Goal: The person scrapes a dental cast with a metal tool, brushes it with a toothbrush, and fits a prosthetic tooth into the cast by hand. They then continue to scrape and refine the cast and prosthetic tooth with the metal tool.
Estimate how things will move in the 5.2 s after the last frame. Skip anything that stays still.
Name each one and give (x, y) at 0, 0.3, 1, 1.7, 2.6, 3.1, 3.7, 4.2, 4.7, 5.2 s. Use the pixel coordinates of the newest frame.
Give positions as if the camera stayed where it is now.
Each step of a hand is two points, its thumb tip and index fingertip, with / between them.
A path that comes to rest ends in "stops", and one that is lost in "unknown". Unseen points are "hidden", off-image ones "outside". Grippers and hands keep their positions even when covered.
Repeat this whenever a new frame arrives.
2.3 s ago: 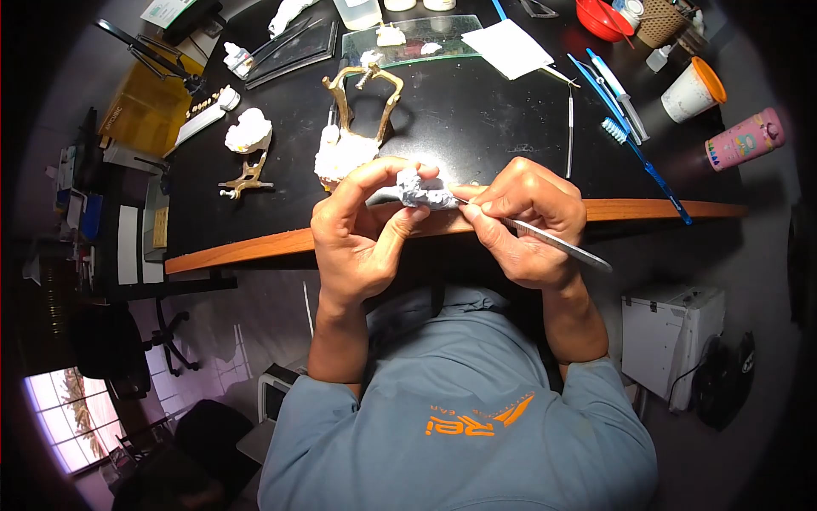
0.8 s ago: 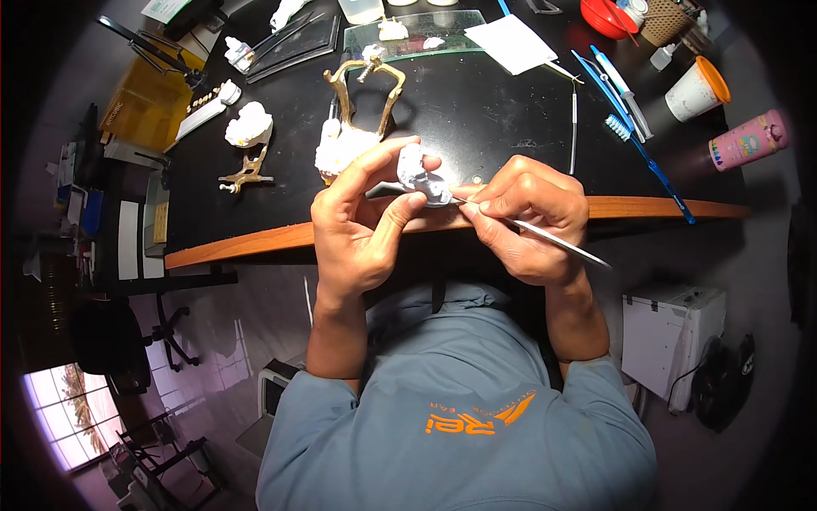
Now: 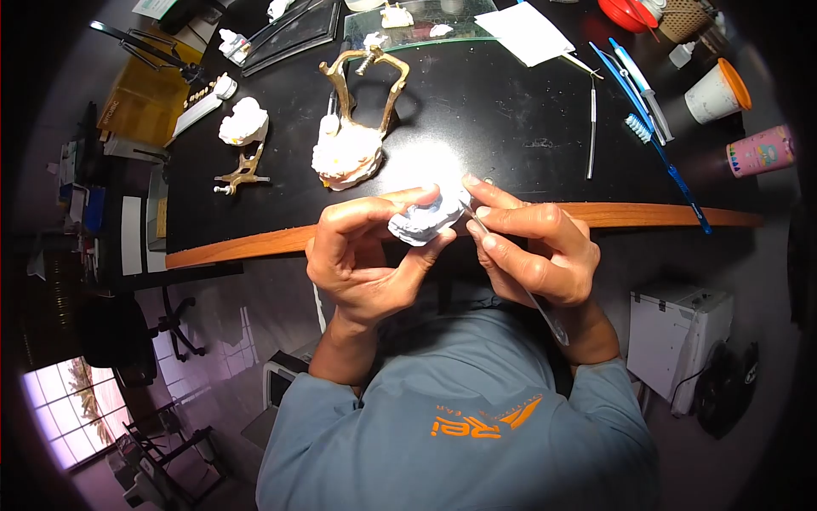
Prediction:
flat-handled metal scalpel: (517, 277) (513, 277) (517, 276) (523, 271) (527, 268) (532, 264) stops
left hand: (449, 240)/(388, 205) (449, 233)/(400, 198) (451, 226)/(412, 195) (451, 226)/(420, 207) (445, 227)/(423, 212) (444, 227)/(424, 212) (447, 225)/(415, 195) (435, 219)/(407, 177) (437, 223)/(410, 181) (441, 226)/(409, 188)
right hand: (474, 231)/(487, 243) (473, 228)/(485, 239) (473, 225)/(486, 242) (479, 222)/(494, 244) (481, 223)/(494, 242) (486, 221)/(500, 238) (485, 225)/(502, 235) (478, 229)/(488, 237) (481, 226)/(493, 239) (488, 221)/(505, 238)

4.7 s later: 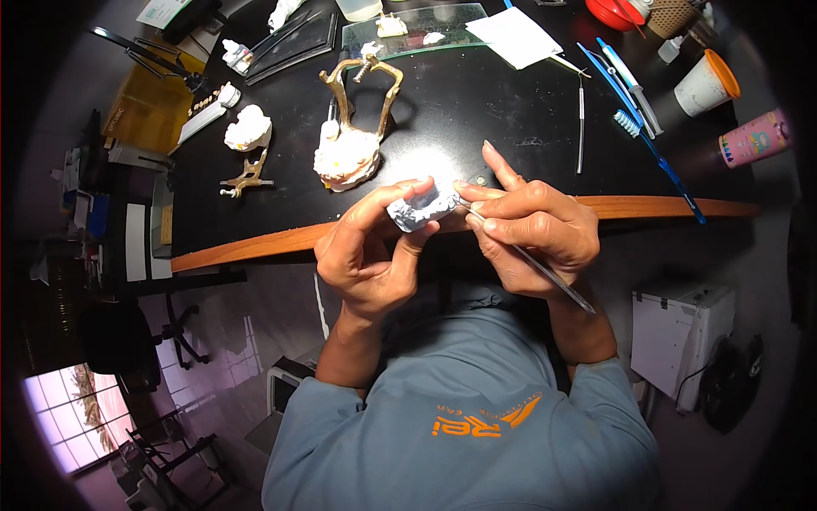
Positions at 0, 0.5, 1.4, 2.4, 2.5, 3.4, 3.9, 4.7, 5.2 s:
pale blue dental cast: (423, 207) (424, 208) (424, 185) (445, 200) (508, 253) (588, 269) (585, 265) (579, 265) (577, 263)
flat-handled metal scalpel: (527, 254) (529, 253) (570, 198) (526, 152) stops
blue toothbrush: (660, 164) (660, 164) (660, 164) (654, 148) (658, 154) (626, 289) (624, 284) (623, 275) (607, 270)
left hand: (432, 218)/(404, 179) (435, 221)/(404, 185) (435, 200)/(411, 168) (458, 220)/(428, 176) (510, 274)/(501, 231) (586, 280)/(592, 254) (579, 278)/(583, 262) (576, 278)/(571, 267) (574, 279)/(569, 263)
right hand: (473, 219)/(484, 230) (479, 214)/(495, 229) (520, 163)/(530, 167) (660, 160)/(669, 157) (662, 163)/(670, 163) (623, 272)/(622, 293) (629, 265)/(624, 290) (631, 257)/(623, 281) (615, 256)/(608, 277)

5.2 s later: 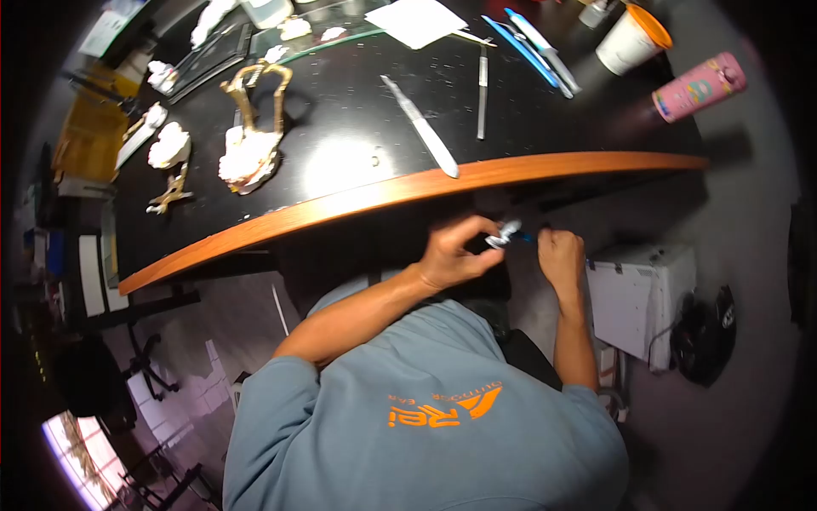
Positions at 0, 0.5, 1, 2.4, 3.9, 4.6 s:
pale blue dental cast: (503, 234) (496, 232) (499, 236) (376, 276) (343, 273) (344, 270)
blue toothbrush: (541, 239) (567, 234) (553, 241) (551, 102) stops
small ivory prosthetic tooth: (375, 160) (375, 160) (375, 160) hidden (390, 255) (418, 190)
left hand: (501, 251)/(494, 235) (493, 246)/(483, 233) (496, 252)/(488, 236) (372, 293)/(364, 241) (354, 297)/(306, 267) (354, 289)/(306, 263)
right hand: (549, 224)/(545, 246) (572, 215)/(567, 244) (563, 219)/(559, 247) (369, 161)/(364, 154) (377, 263)/(389, 253) (410, 202)/(414, 188)

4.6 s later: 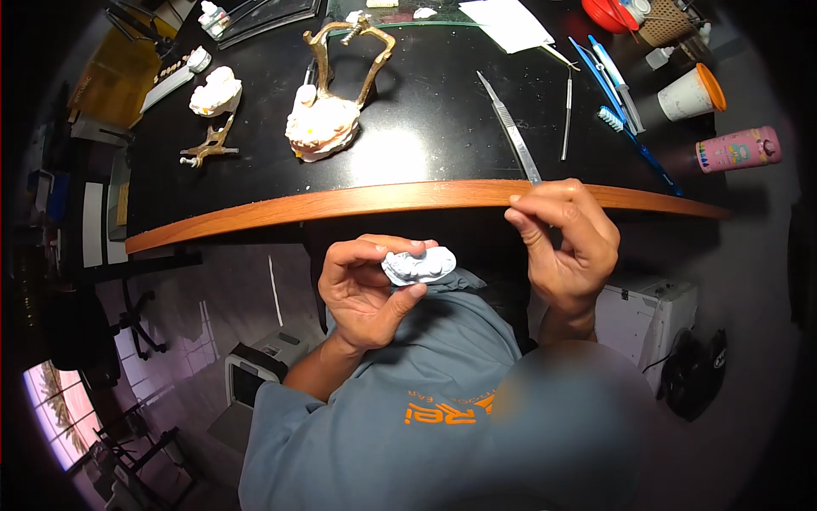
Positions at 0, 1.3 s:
small ivory prosthetic tooth: (513, 199) (454, 265)
right hand: (505, 210)/(517, 199) (445, 278)/(460, 239)

